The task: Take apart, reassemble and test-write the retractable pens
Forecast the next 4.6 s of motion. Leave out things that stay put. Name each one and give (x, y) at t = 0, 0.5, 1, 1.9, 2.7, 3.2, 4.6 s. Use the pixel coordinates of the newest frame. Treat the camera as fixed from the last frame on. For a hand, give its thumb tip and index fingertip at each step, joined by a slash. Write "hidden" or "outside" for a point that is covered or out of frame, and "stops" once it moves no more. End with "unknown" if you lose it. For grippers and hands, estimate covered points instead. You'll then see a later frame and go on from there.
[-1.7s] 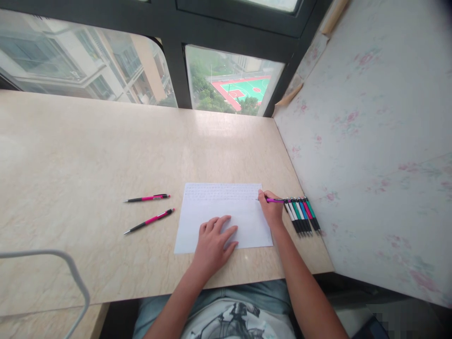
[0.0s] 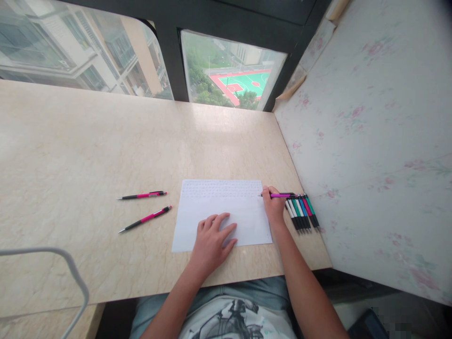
purple retractable pen: (278, 195) (277, 195) (271, 211) (217, 233) (214, 236) (212, 235) (242, 233)
left hand: (232, 239)/(237, 227) (232, 239)/(237, 227) (227, 236)/(233, 225) (225, 234)/(225, 230) (216, 235)/(214, 225) (216, 234)/(213, 227) (229, 239)/(233, 229)
right hand: (266, 187)/(264, 198) (265, 187)/(262, 197) (255, 200)/(255, 213) (227, 235)/(228, 236) (233, 236)/(232, 237) (235, 234)/(234, 239) (236, 241)/(253, 204)

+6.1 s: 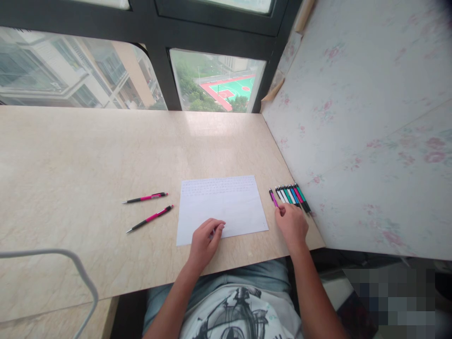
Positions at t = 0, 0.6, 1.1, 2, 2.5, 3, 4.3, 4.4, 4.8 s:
pink retractable pen (barrel): (150, 218) (150, 218) (150, 218) (175, 216) (213, 225) (211, 228) (210, 230) (209, 229) (207, 226)
left hand: (222, 227)/(226, 227) (222, 227)/(226, 228) (217, 226)/(223, 227) (177, 217)/(176, 212) (216, 226)/(216, 220) (224, 228)/(226, 224) (222, 229)/(223, 225) (221, 228)/(224, 225) (218, 225)/(221, 222)
right hand: (280, 209)/(280, 211) (284, 207)/(285, 210) (266, 209)/(265, 212) (255, 210)/(251, 210) (236, 220)/(237, 237) (235, 220)/(238, 238) (234, 218)/(237, 237) (234, 219)/(237, 236) (232, 224)/(232, 223)

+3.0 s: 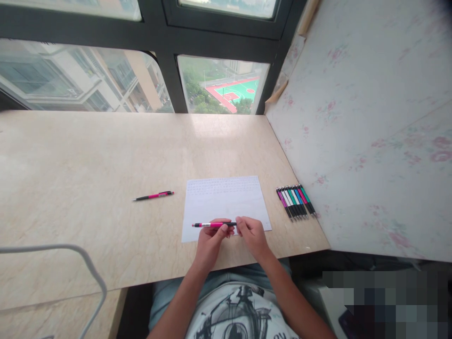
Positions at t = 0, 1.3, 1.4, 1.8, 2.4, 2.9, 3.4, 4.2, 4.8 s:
silver pen tip cone: hidden hidden hidden (236, 221) (238, 222) (239, 219) (251, 211) (221, 195) (220, 197)
left hand: (227, 226)/(230, 222) (225, 227)/(227, 223) (225, 225)/(227, 223) (221, 222)/(225, 220) (224, 223)/(227, 221) (219, 221)/(223, 218) stops
right hand: (238, 218)/(241, 236) (237, 217)/(240, 235) (237, 217)/(240, 234) (236, 222)/(235, 221) (239, 219)/(238, 230) (239, 219)/(238, 219) (252, 211)/(251, 211) (223, 198)/(220, 198) (228, 219)/(225, 221)

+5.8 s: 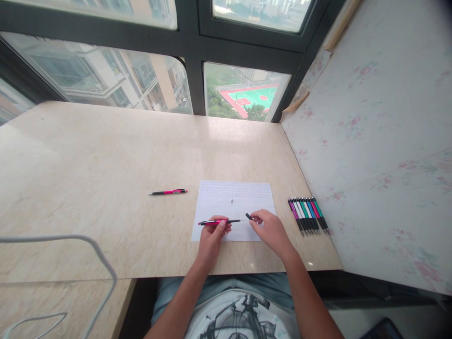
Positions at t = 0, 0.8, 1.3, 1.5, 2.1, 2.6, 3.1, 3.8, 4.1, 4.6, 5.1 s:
black rubber pen grip: (250, 218) (234, 204) stops
black pen front tube: (235, 220) (236, 223) (238, 224) (239, 225) (239, 223) (240, 222) (241, 224) (243, 223) (241, 223) (247, 221) (254, 213)
right hand: (252, 222)/(249, 221) (241, 219)/(240, 230) (242, 220)/(241, 232) (243, 223)/(243, 233) (243, 221)/(241, 230) (245, 222)/(243, 225) (246, 219)/(243, 233) (243, 226)/(243, 222) (246, 223)/(244, 228) (251, 224)/(248, 223) (259, 215)/(255, 214)

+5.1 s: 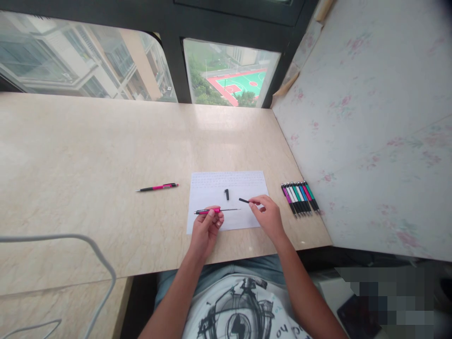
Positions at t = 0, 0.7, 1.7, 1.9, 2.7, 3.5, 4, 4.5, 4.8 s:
black pen front tube: (247, 202) (231, 195) stops
thin pen ink refill: (229, 210) (230, 211) (233, 211) (234, 211) (239, 217) (233, 213) (233, 213) (234, 213) (237, 218)
small metal pen spring: hidden (236, 210) (249, 206) (243, 200) hidden hidden hidden (237, 194) (239, 193)
left hand: (214, 211)/(218, 209) (217, 211)/(221, 209) (221, 212)/(223, 209) (221, 213)/(223, 209) (223, 213)/(224, 210) (217, 212)/(218, 209) (217, 211)/(219, 208) (219, 211)/(221, 209) (222, 213)/(224, 210)
right hand: (252, 203)/(248, 202) (242, 206)/(235, 210) (252, 210)/(248, 210) (245, 201)/(242, 202) (248, 218)/(244, 221) (232, 203)/(229, 197) (235, 201)/(232, 197) (240, 195)/(235, 199) (243, 220)/(239, 223)

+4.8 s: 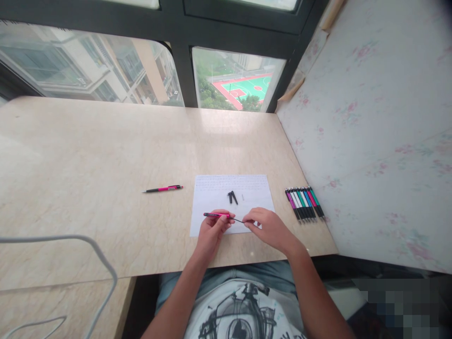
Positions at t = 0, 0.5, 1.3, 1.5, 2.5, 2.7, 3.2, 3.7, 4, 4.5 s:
pink retractable pen (barrel): (218, 215) (218, 215) (221, 217) (224, 214) (221, 215) (221, 215) (223, 215) (226, 215) (227, 215) (236, 214)
thin pen ink refill: (241, 221) (253, 201) (241, 199) stops
left hand: (226, 216)/(228, 213) (225, 216)/(227, 213) (231, 218)/(233, 217) (234, 217)/(233, 214) (225, 217)/(227, 213) (226, 217)/(227, 213) (227, 217)/(228, 213) (231, 219)/(229, 211) (229, 218)/(221, 204) (237, 226)/(234, 208)
right hand: (247, 224)/(243, 226) (259, 207)/(255, 206) (234, 215)/(232, 217) (236, 215)/(233, 216) (247, 200)/(243, 198) (249, 205)/(244, 202) (234, 221)/(227, 212) (238, 226)/(234, 204) (248, 213)/(244, 203) (240, 215)/(237, 209)

